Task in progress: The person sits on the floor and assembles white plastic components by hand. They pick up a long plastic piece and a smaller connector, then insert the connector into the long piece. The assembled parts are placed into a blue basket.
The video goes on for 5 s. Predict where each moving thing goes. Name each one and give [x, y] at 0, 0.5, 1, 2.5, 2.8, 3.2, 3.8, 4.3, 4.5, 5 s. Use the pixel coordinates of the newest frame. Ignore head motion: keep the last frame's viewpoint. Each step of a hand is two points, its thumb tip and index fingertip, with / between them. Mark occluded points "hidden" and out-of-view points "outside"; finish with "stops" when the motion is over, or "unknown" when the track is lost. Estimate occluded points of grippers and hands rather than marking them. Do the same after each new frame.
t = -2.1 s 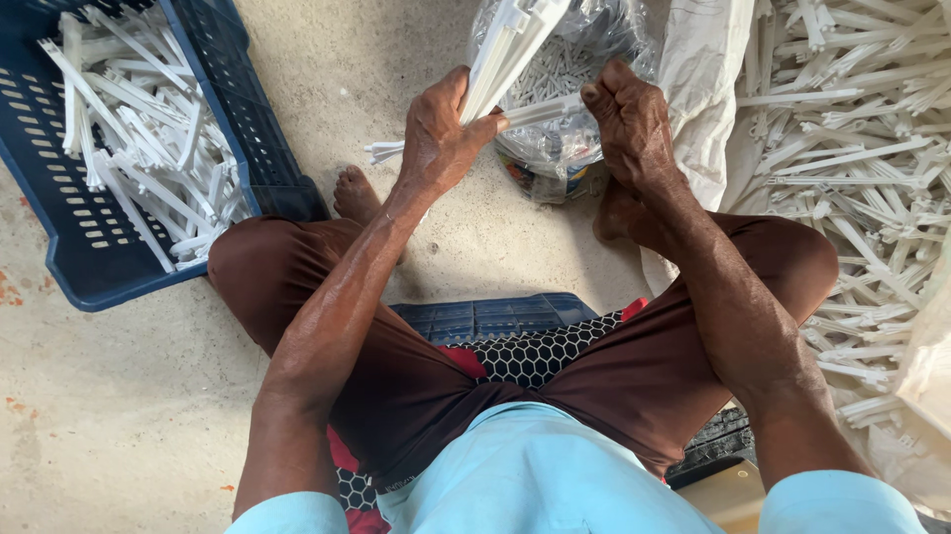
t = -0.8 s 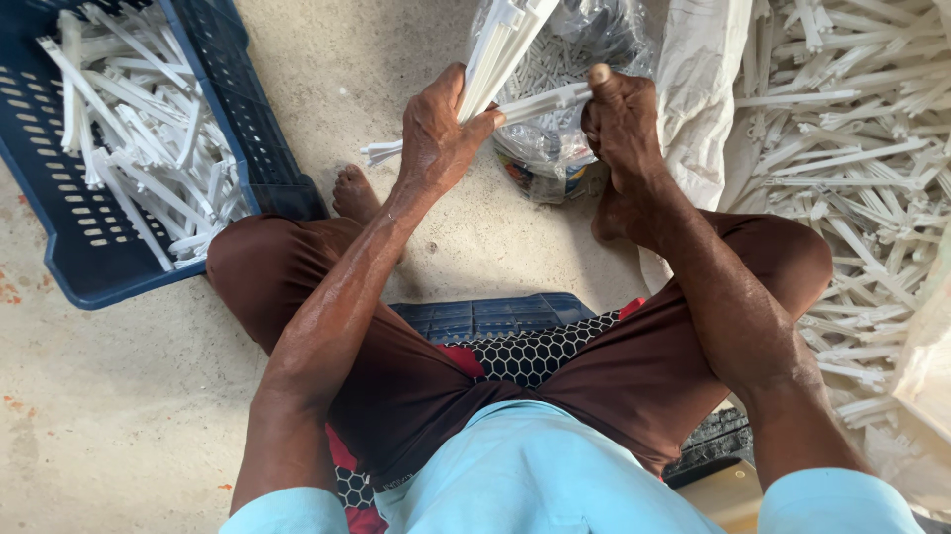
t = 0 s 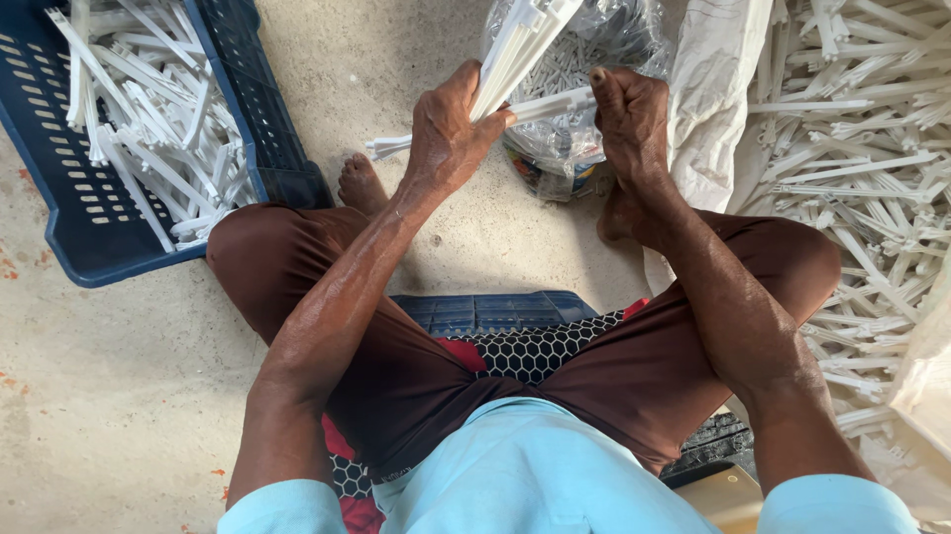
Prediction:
bundle of long white plastic pieces: [511, 56] [193, 62] [242, 12] [503, 73] stops
small white plastic connector: hidden [585, 162] [579, 100] [621, 89] [622, 90] [623, 91] [621, 92] [619, 92] [618, 92] hidden
left hand: [506, 108]/[497, 87] [224, 32]/[192, 37] [256, 44]/[231, 23] [500, 123]/[494, 111] stops
right hand: [597, 72]/[592, 110] [570, 145]/[567, 135] [574, 96]/[579, 89] [622, 86]/[633, 84] [624, 74]/[626, 91] [647, 70]/[634, 111] [629, 70]/[619, 111] [627, 79]/[624, 118] [637, 68]/[629, 113] [623, 79]/[615, 113]

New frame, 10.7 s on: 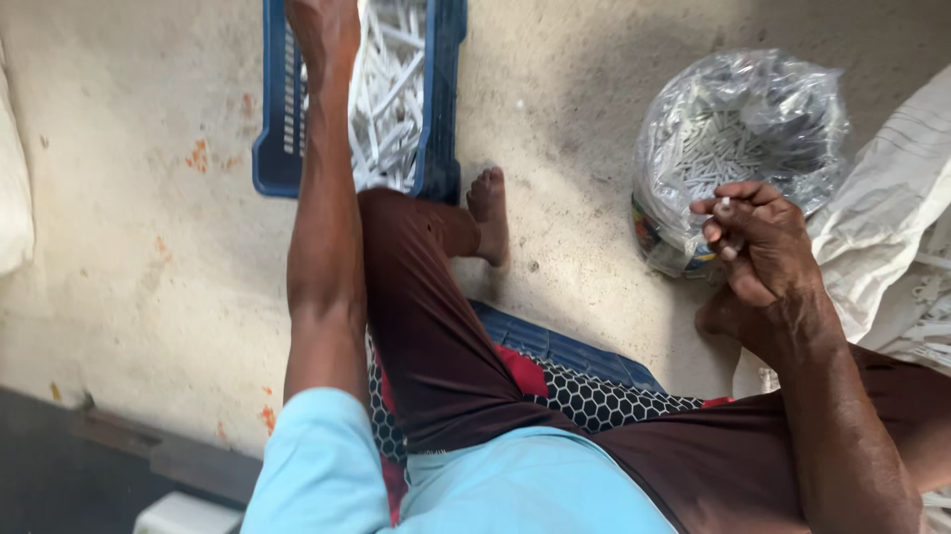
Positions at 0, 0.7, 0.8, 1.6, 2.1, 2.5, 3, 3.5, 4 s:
long white plastic piece: hidden [683, 149] [682, 154] [648, 163] [648, 162] [646, 164] [644, 165] stops
small white plastic connector: [724, 205] [786, 170] [785, 163] [759, 177] [754, 174] [753, 177] [756, 174] [750, 172] [748, 171]
right hand: [722, 204]/[726, 191] [809, 167]/[810, 167] [804, 171]/[807, 168] [763, 178]/[777, 172] [774, 159]/[758, 190] [780, 159]/[752, 194] [784, 159]/[761, 203] [770, 165]/[752, 197] [769, 163]/[755, 197]

